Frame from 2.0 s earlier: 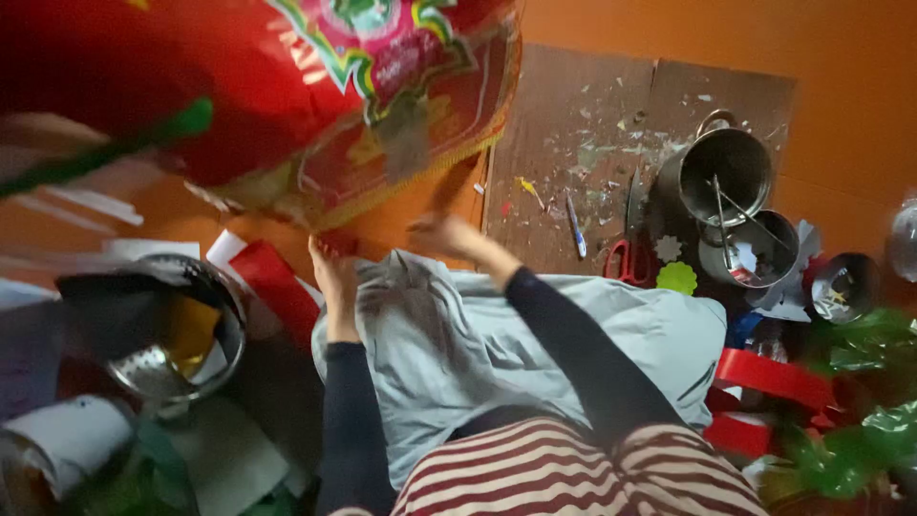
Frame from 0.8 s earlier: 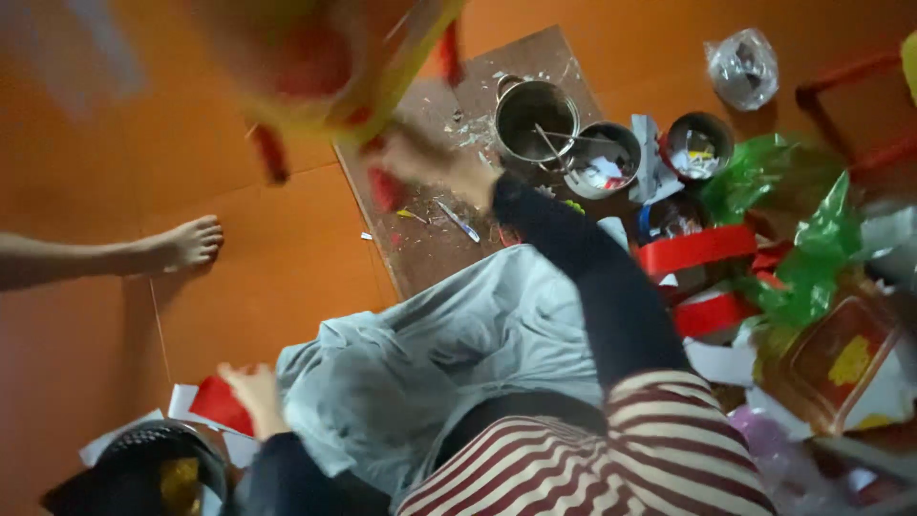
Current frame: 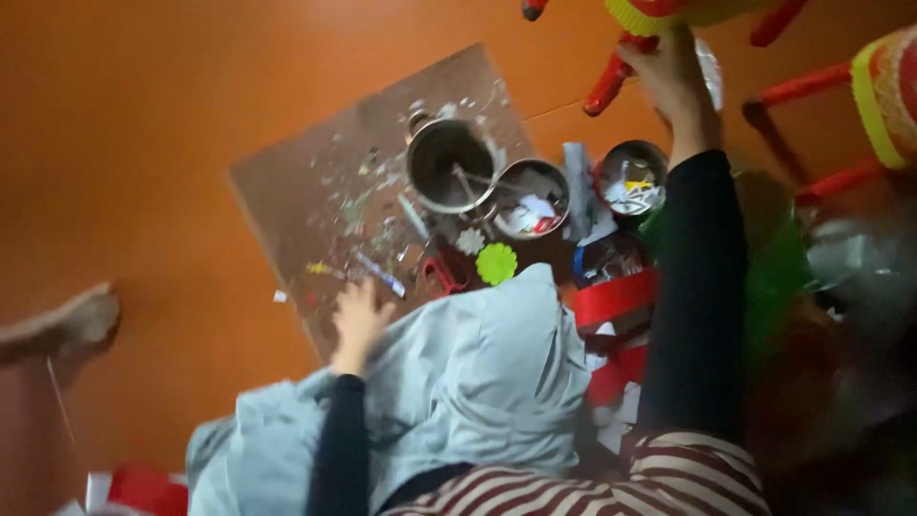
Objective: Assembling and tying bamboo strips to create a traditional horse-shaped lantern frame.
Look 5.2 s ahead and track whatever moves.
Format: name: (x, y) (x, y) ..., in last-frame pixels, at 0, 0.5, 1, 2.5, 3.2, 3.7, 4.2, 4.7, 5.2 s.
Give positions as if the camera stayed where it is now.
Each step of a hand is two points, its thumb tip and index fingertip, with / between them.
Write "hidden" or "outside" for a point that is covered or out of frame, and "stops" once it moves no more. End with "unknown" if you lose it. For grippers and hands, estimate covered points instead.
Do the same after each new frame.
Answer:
red and yellow paper horse: (673, 14) outside outside (496, 168) stops
left hand: (395, 306)/(368, 277) (390, 313)/(358, 279) (391, 314)/(360, 279) (347, 314)/(358, 297) (407, 456)/(408, 429) (409, 511)/(416, 493) outside (271, 437)/(259, 443) (261, 451)/(250, 452)
right hand: (618, 44)/(627, 32) (686, 54)/(700, 37) (705, 63)/(721, 52) (387, 359)/(372, 343) (380, 391)/(372, 382) (394, 381)/(393, 380) (400, 376)/(399, 374) (393, 368)/(394, 366) (397, 369)/(399, 367)

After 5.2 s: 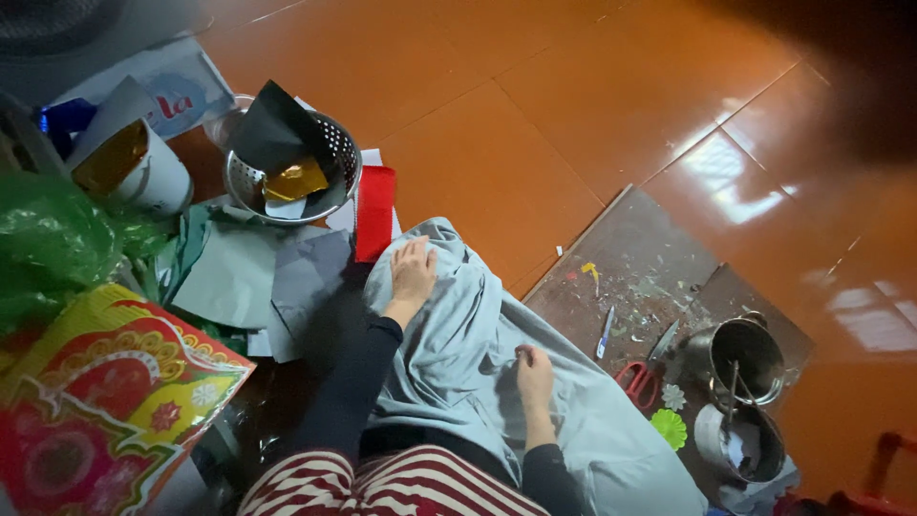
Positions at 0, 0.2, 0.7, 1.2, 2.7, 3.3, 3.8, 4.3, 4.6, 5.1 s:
woven bamboo horse frame: hidden hidden hidden hidden hidden (638, 17) (638, 17) (638, 17) outside (612, 93)
left hand: (435, 250)/(427, 238) (409, 251)/(402, 247) (366, 248)/(366, 248) (361, 260)/(356, 249) (445, 239)/(440, 229) (447, 234)/(440, 224) (512, 200)/(513, 199) (522, 203)/(520, 199) (523, 200)/(521, 197) (496, 162)/(503, 160)
right hand: (521, 350)/(519, 349) (526, 351)/(523, 350) (531, 353)/(529, 351) (527, 348)/(526, 345) (551, 350)/(541, 357) (533, 350)/(538, 339) (544, 338)/(543, 324) (639, 78)/(650, 58) (635, 54)/(642, 48) (532, 277)/(544, 263)

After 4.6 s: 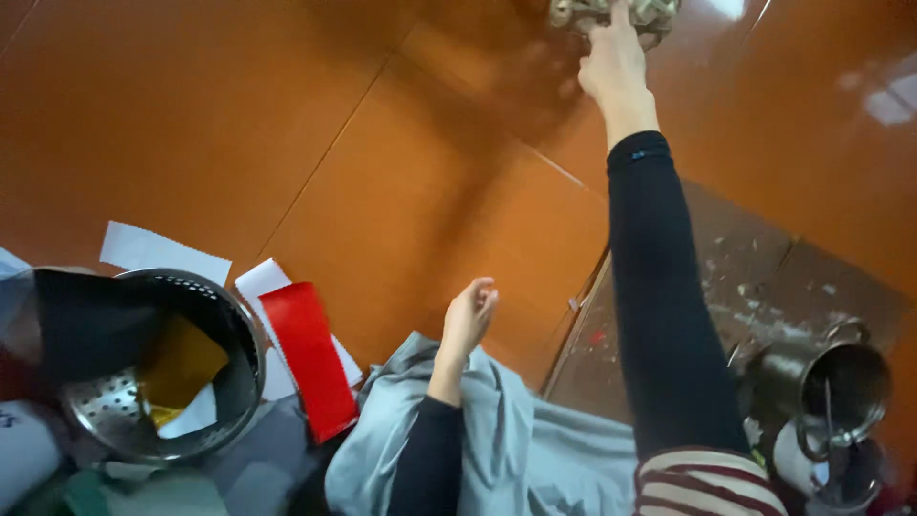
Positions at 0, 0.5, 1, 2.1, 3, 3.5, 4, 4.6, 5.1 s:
woven bamboo horse frame: (602, 14) (613, 305) (597, 300) outside (654, 451) (723, 507) (746, 487) (739, 478) (729, 468)
woven bamboo horse frame: hidden (721, 347) (657, 314) (707, 460) (706, 407) (802, 480) (848, 474) (848, 454) (825, 440)
red-handled scissors: (689, 428) (689, 428) (691, 421) (690, 421) (706, 479) (679, 487) (687, 465) (717, 450) (738, 434)
left hand: (494, 295)/(489, 285) (445, 265)/(451, 247) (511, 366)/(510, 346) (569, 394)/(585, 359) (590, 398)/(594, 356) (603, 483)/(635, 463) (601, 483)/(631, 460) (594, 474)/(625, 453) (594, 469)/(621, 448)
right hand: (585, 57)/(593, 44) (551, 488)/(560, 464) (682, 453)/(716, 444) (686, 431)/(697, 418) outside/(703, 501) outside/(675, 515) outside/(696, 500) (784, 506)/(725, 494) (808, 482)/(745, 491)

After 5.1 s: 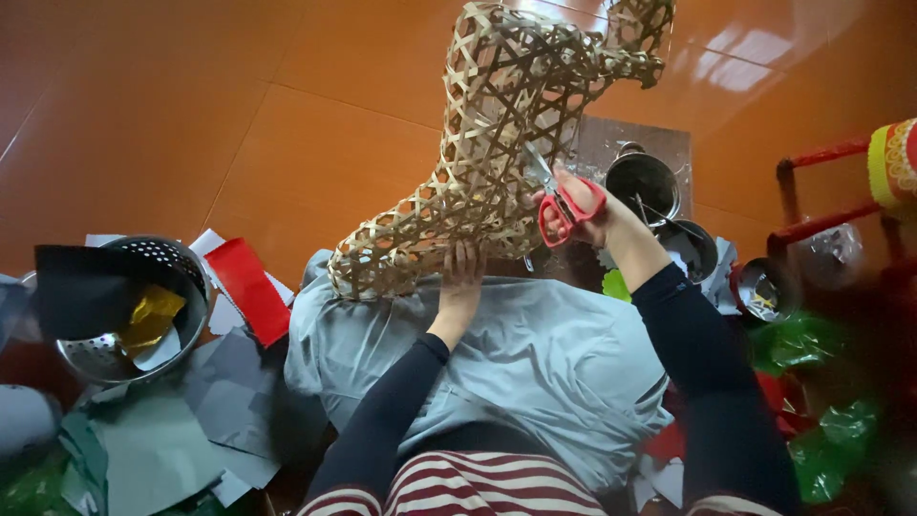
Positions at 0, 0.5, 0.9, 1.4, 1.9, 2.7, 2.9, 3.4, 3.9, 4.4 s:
woven bamboo horse frame: (480, 158) (480, 152) (484, 147) (458, 172) (497, 151) (377, 117) (347, 142) (366, 172) (385, 180) (374, 162)
woven bamboo horse frame: (533, 115) (514, 108) (518, 100) (534, 141) (613, 170) (632, 69) (647, 92) (721, 110) (644, 120) (644, 120)
red-handled scissors: (556, 193) (525, 198) (535, 201) (553, 277) (564, 271) stops
left hand: (474, 275)/(479, 242) (473, 274)/(480, 240) (473, 271)/(480, 236) (468, 278)/(482, 242) (417, 241)/(403, 192) (326, 354)/(331, 316) (342, 366)/(348, 328) (383, 346)/(384, 305) (392, 303)/(382, 274) (394, 243)/(345, 202)
right hand: (561, 164)/(539, 201) (518, 189)/(509, 202) (520, 201)/(520, 211) (536, 286)/(544, 283) (497, 262)/(490, 264) (569, 213)/(558, 205) (571, 213)/(560, 206) (652, 142)/(639, 140) (439, 387)/(438, 315) (423, 285)/(413, 243)

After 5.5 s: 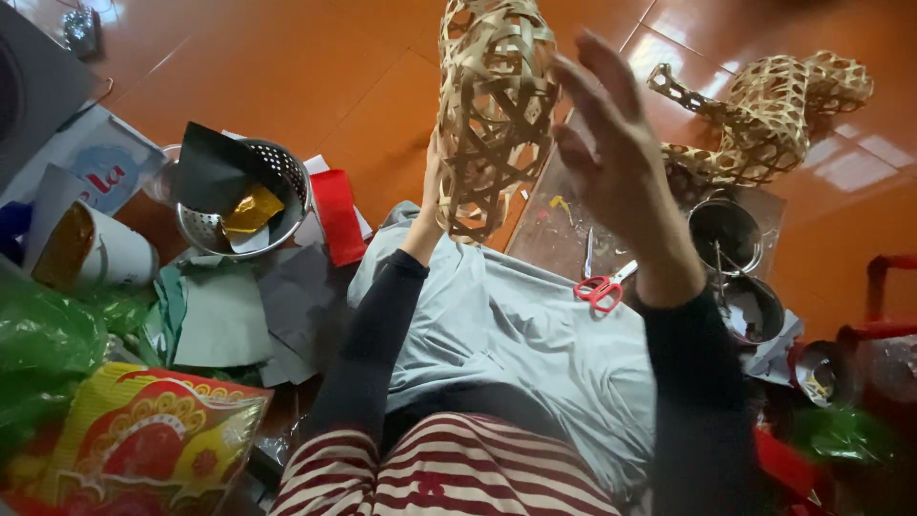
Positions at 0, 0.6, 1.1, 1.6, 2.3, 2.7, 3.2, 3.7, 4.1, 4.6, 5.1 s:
woven bamboo horse frame: (487, 100) (474, 105) (483, 121) (479, 124) (448, 119) (407, 113) (401, 155) (454, 185) (474, 218) (459, 196) (460, 208)
left hand: (448, 136)/(459, 121) (437, 142)/(455, 133) (436, 161)/(427, 150) (459, 146)/(448, 76) (387, 142)/(412, 117) (436, 194)/(430, 191) (419, 208)/(366, 175) (458, 232)/(443, 203) (449, 248)/(443, 227) (447, 248)/(425, 214) (438, 251)/(441, 236)
right hand: (556, 127)/(557, 61) (525, 91)/(432, 55) (525, 98)/(450, 74) (503, 97)/(441, 67) (478, 79)/(424, 35) (409, 130)/(359, 55) (542, 261)/(538, 248) (589, 281)/(602, 266) (587, 270)/(617, 254) (604, 272)/(605, 274) (516, 218)/(514, 210)

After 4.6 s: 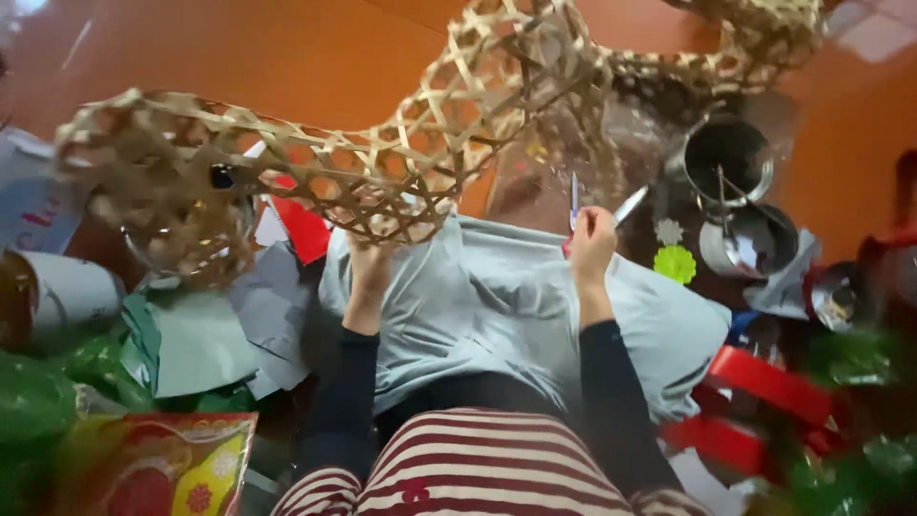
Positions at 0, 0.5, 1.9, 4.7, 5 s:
woven bamboo horse frame: (401, 165) (418, 175) (435, 169) (466, 55) (466, 55)
thin bamboo tying strip: hidden hidden hidden (890, 514) (845, 433)
left hand: (400, 227)/(369, 193) (398, 226)/(398, 208) (409, 227)/(389, 202) (398, 161)/(414, 166) (494, 205)/(505, 209)
right hand: (582, 211)/(583, 213) (463, 183)/(460, 174) (460, 183)/(462, 165) outside (737, 379)/(743, 376)

